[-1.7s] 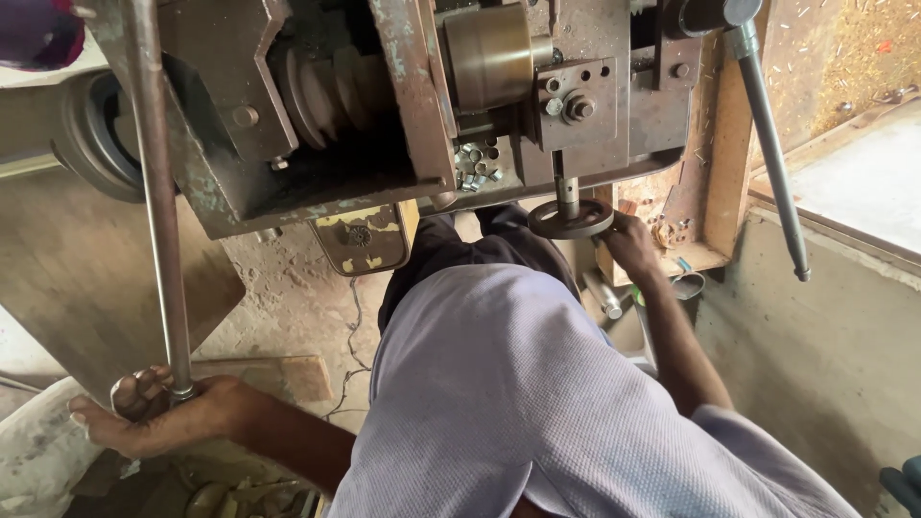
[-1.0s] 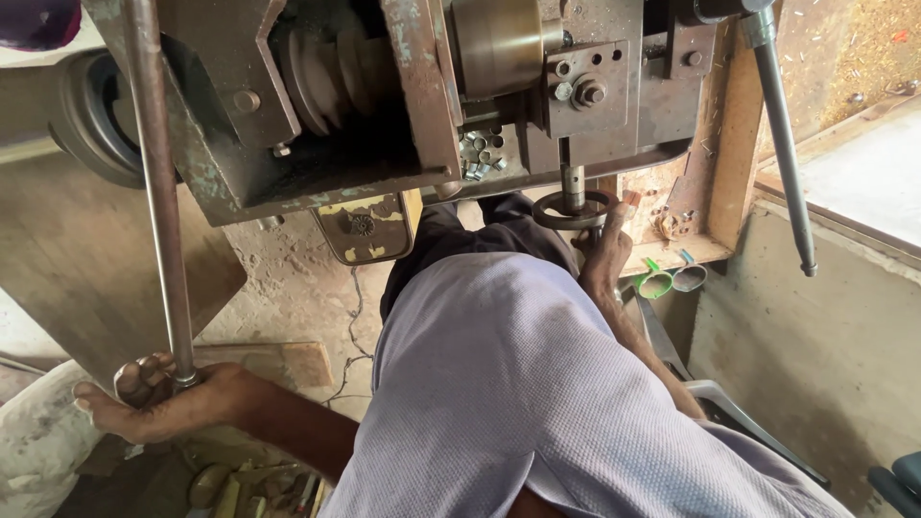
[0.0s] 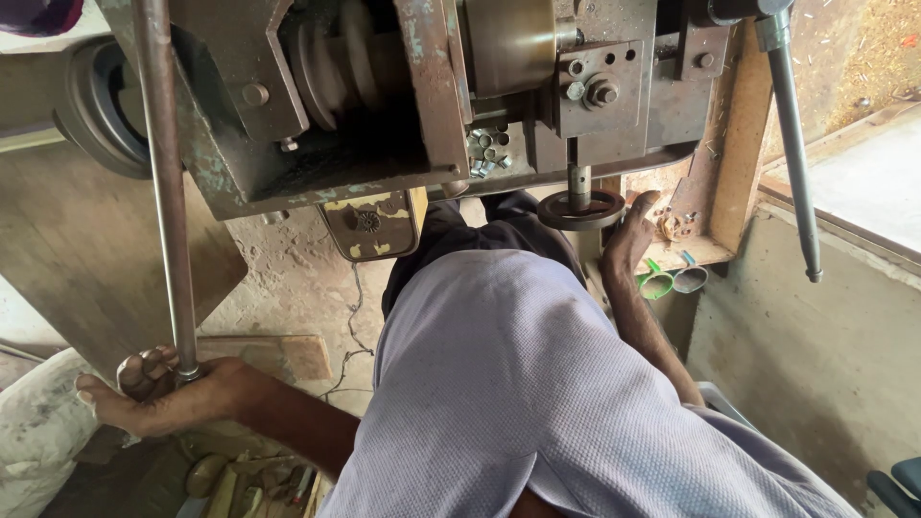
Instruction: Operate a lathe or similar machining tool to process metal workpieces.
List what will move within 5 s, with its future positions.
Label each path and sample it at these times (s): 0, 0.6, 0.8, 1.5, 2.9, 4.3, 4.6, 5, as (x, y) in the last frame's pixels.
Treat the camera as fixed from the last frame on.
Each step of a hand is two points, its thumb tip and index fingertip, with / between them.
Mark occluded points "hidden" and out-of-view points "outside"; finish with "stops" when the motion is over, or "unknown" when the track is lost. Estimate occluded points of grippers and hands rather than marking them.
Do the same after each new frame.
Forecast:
left hand: (111, 420)/(79, 375) (117, 417)/(82, 375) (133, 402)/(82, 383) (165, 374)/(119, 401) (132, 385)/(77, 403) (160, 357)/(96, 405) (114, 382)/(70, 396) (87, 415)/(69, 369)
right hand: (657, 197)/(618, 231) (535, 218)/(539, 225) (593, 213)/(586, 218) (539, 213)/(545, 215) (648, 204)/(601, 227) (560, 218)/(558, 213) (538, 221)/(536, 221) (545, 226)/(543, 222)

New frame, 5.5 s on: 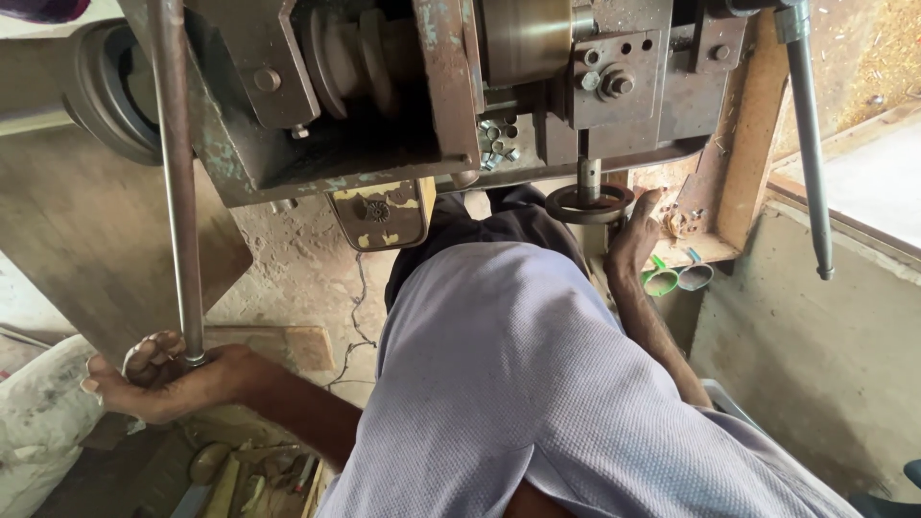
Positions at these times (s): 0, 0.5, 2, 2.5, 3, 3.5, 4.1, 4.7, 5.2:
left hand: (119, 402)/(91, 359) (128, 404)/(94, 363) (121, 396)/(81, 368) (121, 409)/(94, 358) (131, 401)/(94, 365) (133, 400)/(97, 362) (157, 361)/(99, 382) (156, 393)/(101, 368) (135, 404)/(100, 358)
right hand: (659, 195)/(612, 207) (664, 191)/(618, 214) (591, 214)/(580, 204) (660, 198)/(610, 206) (668, 192)/(614, 203) (581, 208)/(576, 215) (562, 206)/(559, 206) (580, 218)/(573, 230) (662, 192)/(617, 200)

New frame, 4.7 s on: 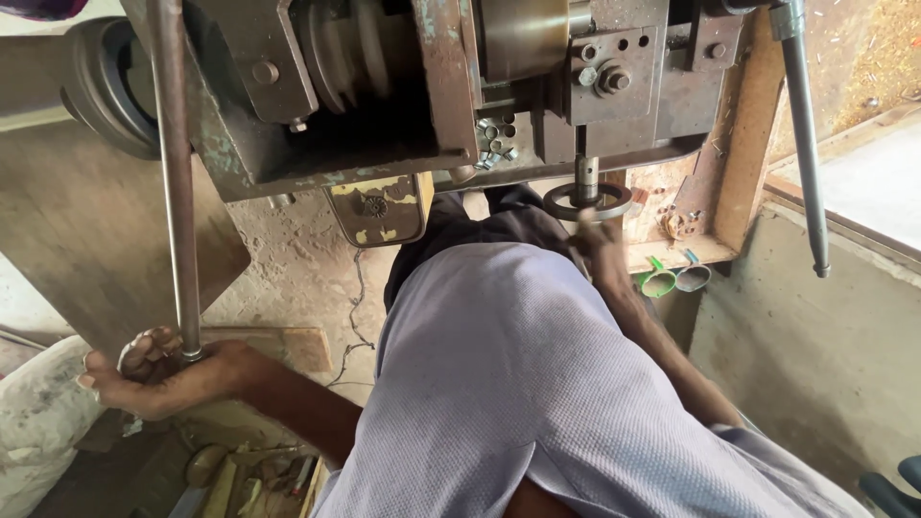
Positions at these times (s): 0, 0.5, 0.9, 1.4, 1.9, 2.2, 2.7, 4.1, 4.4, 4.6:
long shiny steel lever: (177, 181) (177, 185) (177, 186) (176, 189) (175, 190) (182, 187) (189, 184) (193, 205) (192, 202) (192, 197)
left hand: (149, 390)/(93, 365) (128, 401)/(93, 356) (146, 389)/(90, 374) (151, 369)/(93, 378) (144, 365)/(92, 390) (141, 388)/(88, 371) (142, 385)/(102, 355) (176, 338)/(117, 386) (161, 336)/(110, 386) (155, 334)/(102, 382)
right hand: (576, 218)/(569, 229) (658, 191)/(614, 199) (639, 195)/(600, 206) (614, 214)/(596, 220) (549, 216)/(549, 216) (592, 209)/(583, 194) (659, 192)/(614, 196) (559, 221)/(550, 212) (576, 211)/(562, 204) (597, 226)/(585, 225)

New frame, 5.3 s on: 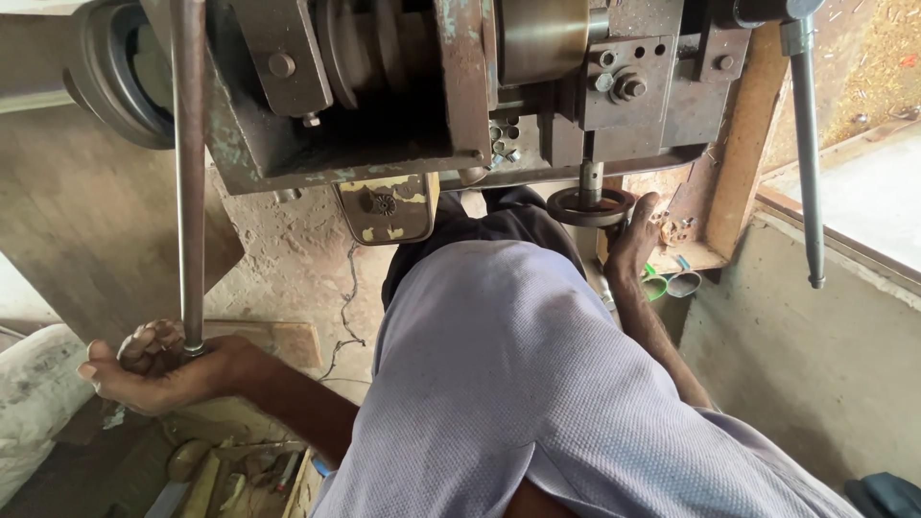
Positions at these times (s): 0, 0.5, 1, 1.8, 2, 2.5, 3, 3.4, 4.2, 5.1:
left hand: (108, 389)/(98, 337) (116, 385)/(83, 350) (141, 353)/(87, 360) (131, 364)/(86, 344) (116, 377)/(88, 341) (116, 374)/(86, 342) (131, 356)/(88, 352) (138, 347)/(87, 349) (136, 364)/(85, 348) (120, 377)/(86, 348)
right hand: (659, 197)/(613, 193) (665, 192)/(612, 194) (594, 211)/(586, 211) (596, 232)/(581, 233) (571, 215)/(568, 206) (661, 196)/(610, 195) (667, 192)/(609, 193) (556, 210)/(553, 210) (556, 227)/(549, 234) (659, 195)/(607, 194)

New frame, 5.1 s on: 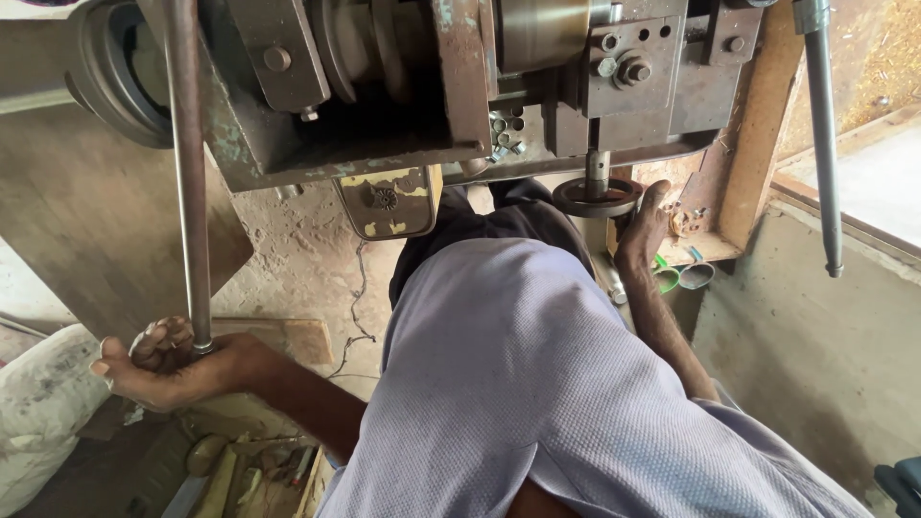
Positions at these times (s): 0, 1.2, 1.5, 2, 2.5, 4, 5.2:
left hand: (137, 372)/(104, 344) (182, 325)/(120, 372) (166, 322)/(107, 372) (151, 342)/(102, 350) (143, 368)/(111, 340) (167, 335)/(113, 356) (164, 327)/(104, 356)
right hand: (671, 185)/(618, 185) (563, 214)/(558, 224) (573, 201)/(562, 197) (567, 214)/(564, 209) (679, 186)/(624, 186) (585, 202)/(570, 194) (679, 185)/(625, 196)

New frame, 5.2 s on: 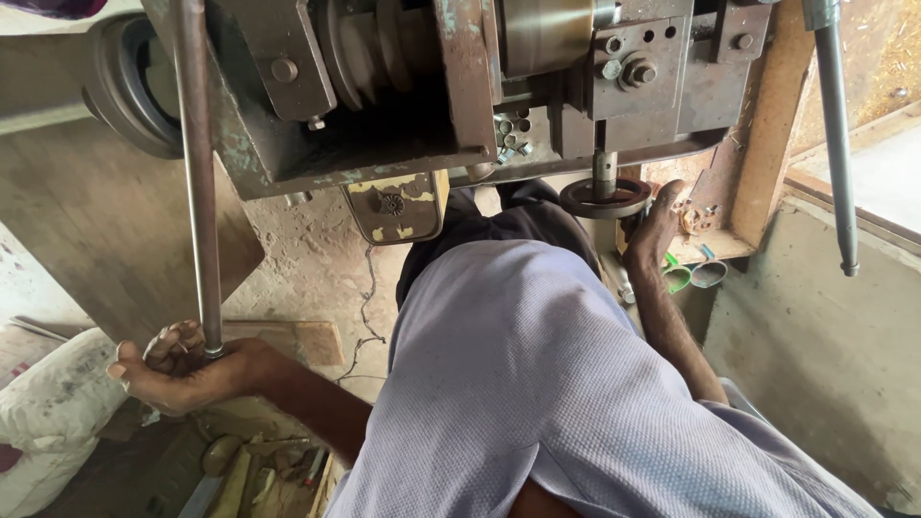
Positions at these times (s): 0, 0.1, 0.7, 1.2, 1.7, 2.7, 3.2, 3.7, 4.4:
long shiny steel lever: (200, 178) (200, 180) (197, 184) (243, 205) (248, 223) (238, 299) (277, 304) (281, 274) (137, 358)
round metal handwheel: (604, 197) (606, 196) (606, 192) (614, 188) (577, 172) (472, 327) (362, 428) stops
left hand: (176, 332)/(119, 361) (176, 334)/(120, 358) (181, 337)/(118, 369) (176, 353)/(165, 338) (290, 325)/(263, 318) (336, 361)/(306, 339) (332, 336)/(343, 336) (341, 321)/(348, 311) (222, 406)/(227, 383)
right hand: (685, 187)/(631, 197) (688, 186)/(632, 194) (574, 196)/(575, 209) (609, 201)/(600, 195) (553, 205)/(550, 199) (476, 310)/(487, 290) (133, 427)/(191, 422) (510, 350)/(507, 365) (606, 231)/(684, 206)

